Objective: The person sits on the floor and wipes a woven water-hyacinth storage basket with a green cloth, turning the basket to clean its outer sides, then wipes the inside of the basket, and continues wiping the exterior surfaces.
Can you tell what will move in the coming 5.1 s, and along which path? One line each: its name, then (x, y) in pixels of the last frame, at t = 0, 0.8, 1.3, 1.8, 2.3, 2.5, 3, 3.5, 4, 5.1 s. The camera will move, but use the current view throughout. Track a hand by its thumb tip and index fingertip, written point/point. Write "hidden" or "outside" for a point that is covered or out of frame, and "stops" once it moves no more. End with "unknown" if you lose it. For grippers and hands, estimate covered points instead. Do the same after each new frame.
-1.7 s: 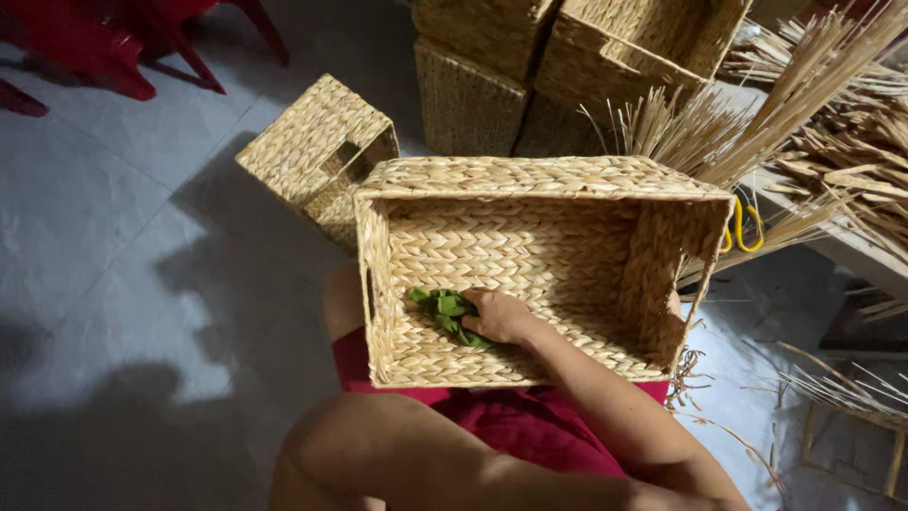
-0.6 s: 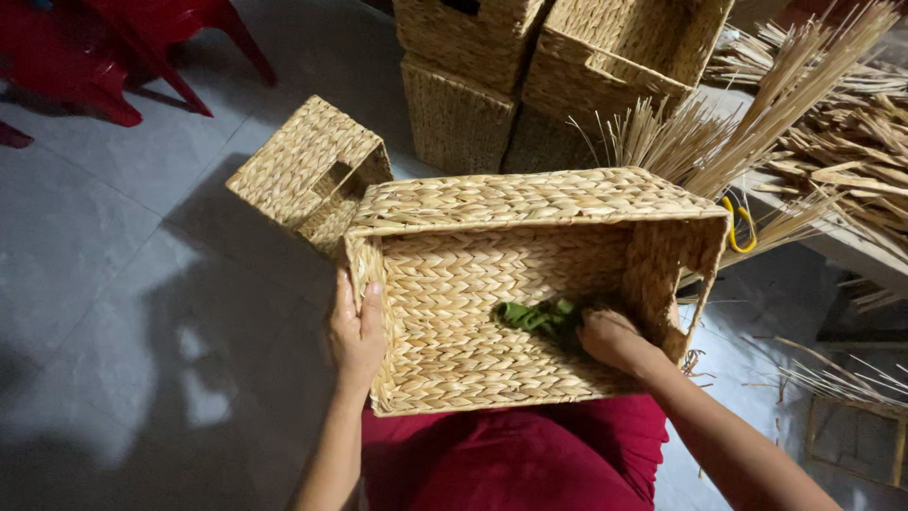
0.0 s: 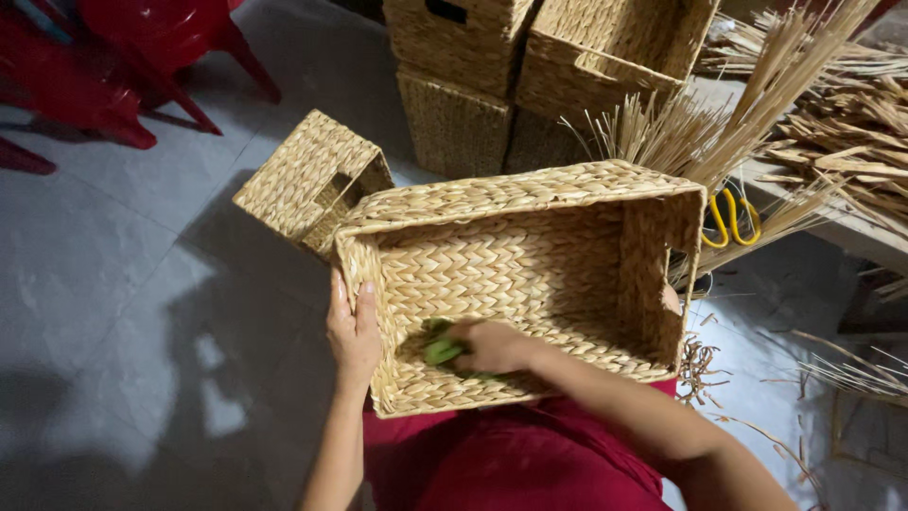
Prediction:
large rectangular woven basket: (519, 288) (521, 290) (515, 289) (526, 289) (524, 291) (530, 289) (523, 284) (527, 287) (513, 287) (491, 244)
green cloth: (445, 346) (501, 328) (496, 357) (449, 373) (545, 370) (562, 367) (449, 386) (554, 369) (535, 371) (544, 321)
left hand: (366, 285)/(341, 257) (370, 283)/(344, 259) (365, 289)/(341, 262) (372, 281)/(347, 252) (370, 291)/(345, 266) (375, 280)/(349, 256) (370, 270)/(345, 244) (375, 275)/(351, 252) (363, 282)/(338, 256) (422, 248)/(472, 200)
right hand: (456, 369)/(446, 343) (497, 346)/(508, 336) (529, 368)/(518, 343) (442, 389)/(426, 363) (575, 393)/(548, 371) (568, 395)/(546, 369) (480, 425)/(443, 405) (547, 397)/(522, 374) (530, 388)/(516, 368) (532, 311)/(527, 291)

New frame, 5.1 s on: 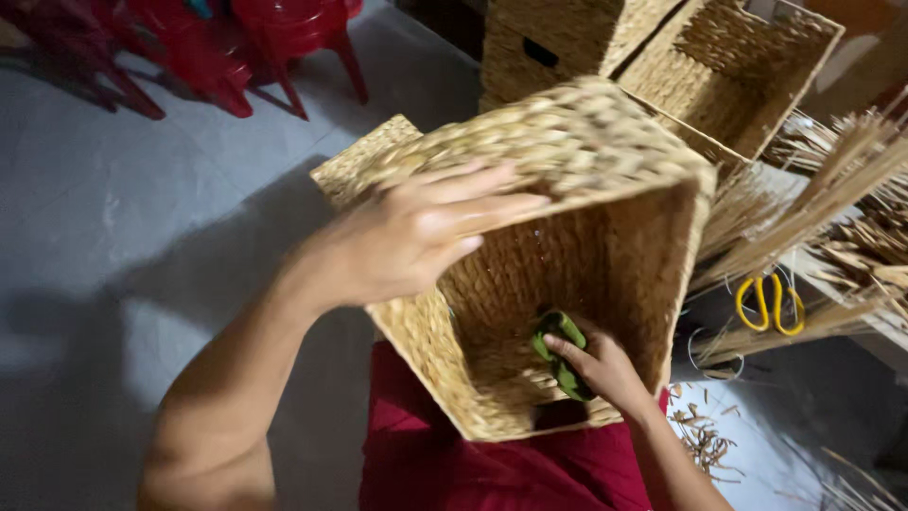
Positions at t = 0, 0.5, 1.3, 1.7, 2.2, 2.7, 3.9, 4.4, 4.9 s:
large rectangular woven basket: (532, 263) (548, 277) (572, 265) (578, 269) (569, 271) (575, 274) (572, 267) (567, 269) (556, 276)
green cloth: (562, 355) (542, 355) (484, 357) (540, 356) (498, 357) (497, 365) (551, 388) (497, 396) (505, 368)
left hand: (475, 239)/(532, 206) (502, 197)/(545, 162) (462, 272)/(440, 225) (469, 275)/(446, 231) (461, 275)/(438, 228) (466, 277)/(443, 228) (466, 268)/(446, 224) (461, 263)/(440, 216) (456, 268)/(433, 226)
right hand: (553, 342)/(552, 323) (525, 375)/(531, 349) (475, 374)/(472, 350) (533, 366)/(532, 341) (516, 372)/(514, 342) (489, 381)/(489, 368) (576, 418)/(556, 381) (497, 426)/(482, 392) (467, 376)/(474, 355)

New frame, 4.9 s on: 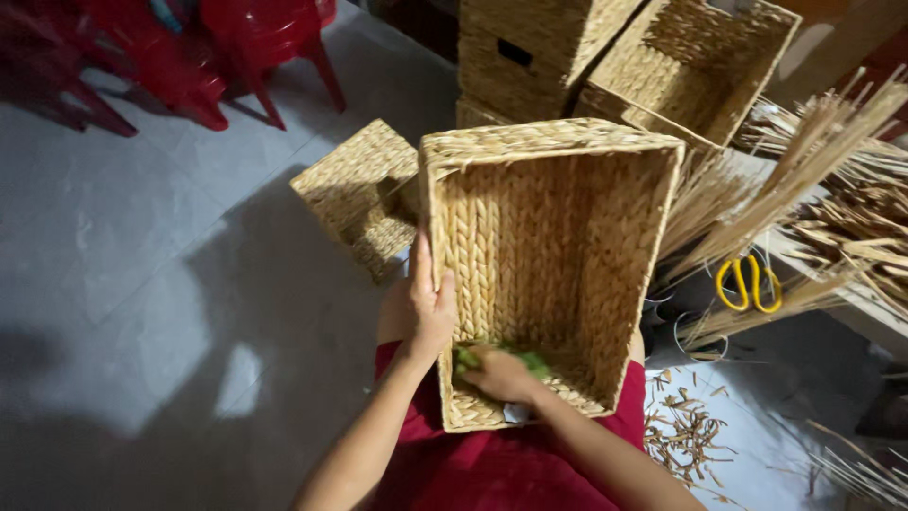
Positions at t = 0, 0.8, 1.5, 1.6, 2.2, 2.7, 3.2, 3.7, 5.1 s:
large rectangular woven basket: (543, 270) (540, 266) (526, 279) (541, 302) (562, 333) (558, 333) (555, 341) (551, 336) (550, 335)
green cloth: (499, 365) (517, 347) (514, 344) (527, 346) (529, 359) (449, 374) (560, 367) (455, 378) (541, 379)
left hand: (445, 268)/(420, 228) (453, 358)/(430, 327) (418, 300)/(480, 259) (416, 300)/(490, 266) (435, 277)/(448, 221) (404, 292)/(403, 255) (410, 290)/(411, 252) (406, 287)/(406, 250) (412, 276)/(411, 241)
right hand: (462, 375)/(468, 354) (533, 359)/(540, 337) (527, 347)/(521, 324) (539, 349)/(536, 323) (540, 379)/(545, 355) (444, 406)/(439, 380) (573, 386)/(585, 376) (464, 408)/(457, 381) (537, 411)/(530, 382)

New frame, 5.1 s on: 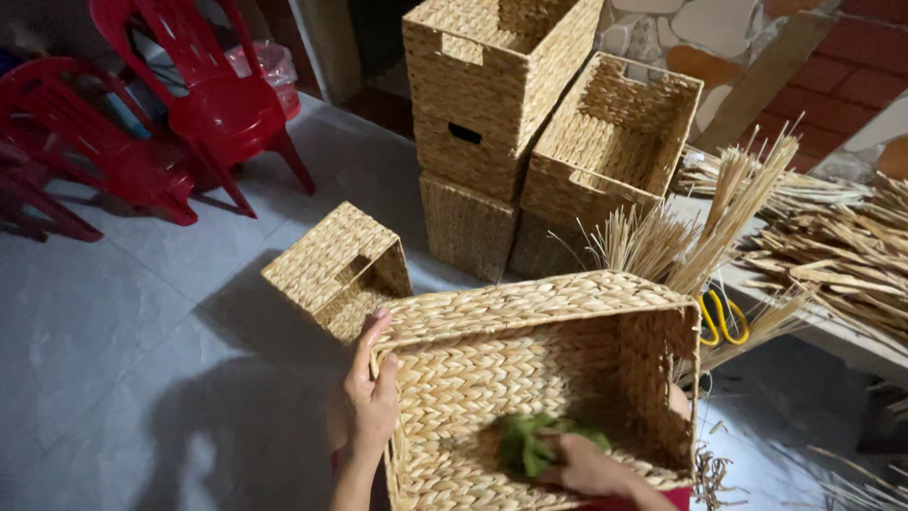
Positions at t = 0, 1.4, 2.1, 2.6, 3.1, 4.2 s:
large rectangular woven basket: (536, 396) (536, 397) (534, 394) (536, 387) (532, 377) (538, 376)
green cloth: (536, 443) (530, 453) (462, 439) (552, 412) (447, 361) (474, 349)
right hand: (537, 480)/(526, 448) (537, 476)/(536, 459) (444, 470)/(445, 450) (572, 412)/(572, 391) (449, 376)/(423, 351) (476, 376)/(464, 347)

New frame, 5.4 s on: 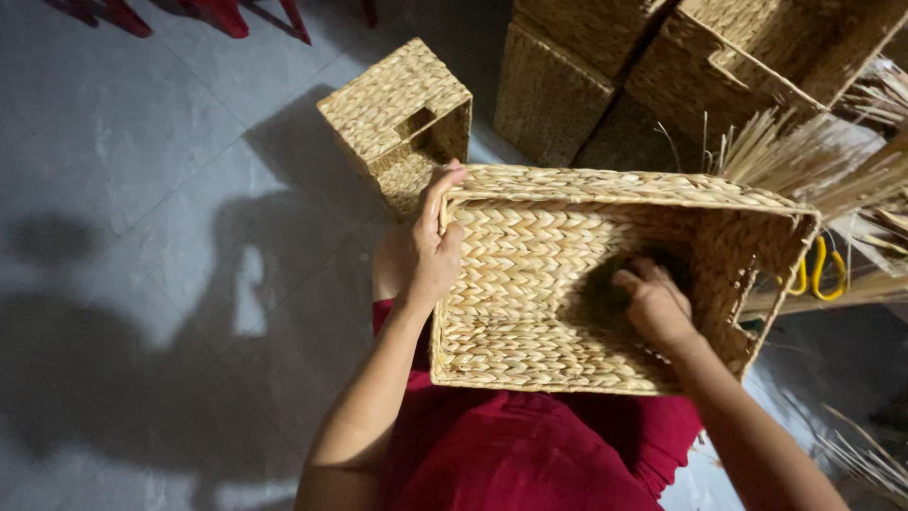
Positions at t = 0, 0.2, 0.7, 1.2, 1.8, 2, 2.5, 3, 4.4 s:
large rectangular woven basket: (607, 280) (606, 287) (602, 286) (605, 288) (597, 288) (583, 287) (575, 285) (558, 276) (510, 185)
green cloth: (624, 287) (623, 289) (487, 301) (609, 312) (496, 237) (498, 239) (604, 250) (528, 249) (568, 294)
left hand: (452, 227)/(461, 175) (453, 224)/(462, 173) (447, 229)/(452, 181) (452, 224)/(461, 176) (443, 221)/(449, 174) (441, 224)/(444, 179) (441, 221)/(446, 172) (432, 215)/(428, 166) (454, 116)/(539, 16)
right hand: (638, 303)/(612, 281) (633, 302)/(611, 282) (491, 321)/(460, 312) (642, 307)/(620, 289) (485, 274)/(478, 246) (524, 259)/(507, 243) (594, 270)/(619, 243) (516, 279)/(508, 258) (560, 316)/(575, 274)

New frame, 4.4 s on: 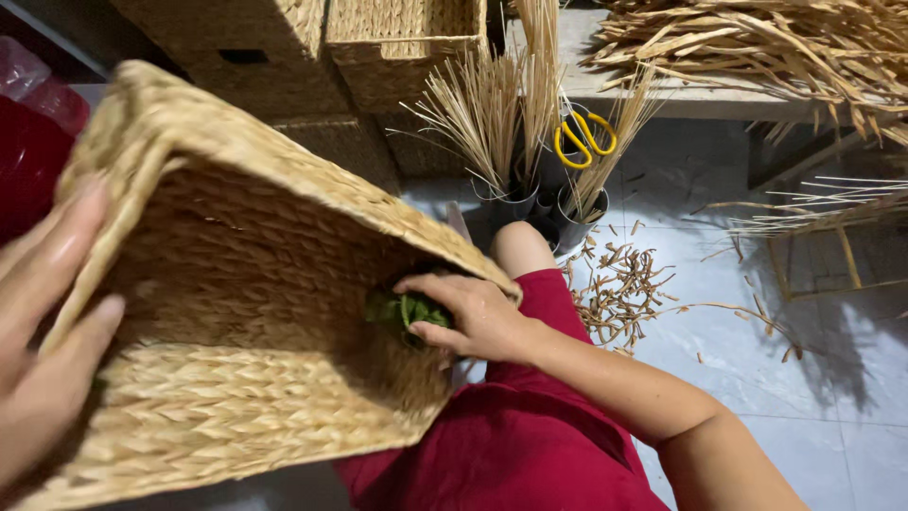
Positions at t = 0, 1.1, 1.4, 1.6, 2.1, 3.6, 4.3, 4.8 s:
large rectangular woven basket: (255, 291) (328, 256) (323, 259) (333, 259) (332, 260) (340, 265) (345, 262) (345, 257)
green cloth: (411, 311) (425, 349) (432, 320) (446, 300) (415, 340) (419, 354) (439, 309) (432, 298)
left hand: (125, 298)/(99, 193) (212, 332)/(94, 317) (214, 328)/(110, 309) (225, 327)/(118, 303) (229, 329)/(124, 302) (231, 313)/(129, 290) (231, 304)/(133, 284) (228, 313)/(127, 289)
right hand: (419, 332)/(404, 292) (406, 389)/(397, 372) (451, 333)/(427, 327) (451, 295)/(449, 292) (443, 350)/(426, 340) (429, 396)/(418, 389) (450, 347)/(444, 344) (450, 304)/(441, 296)

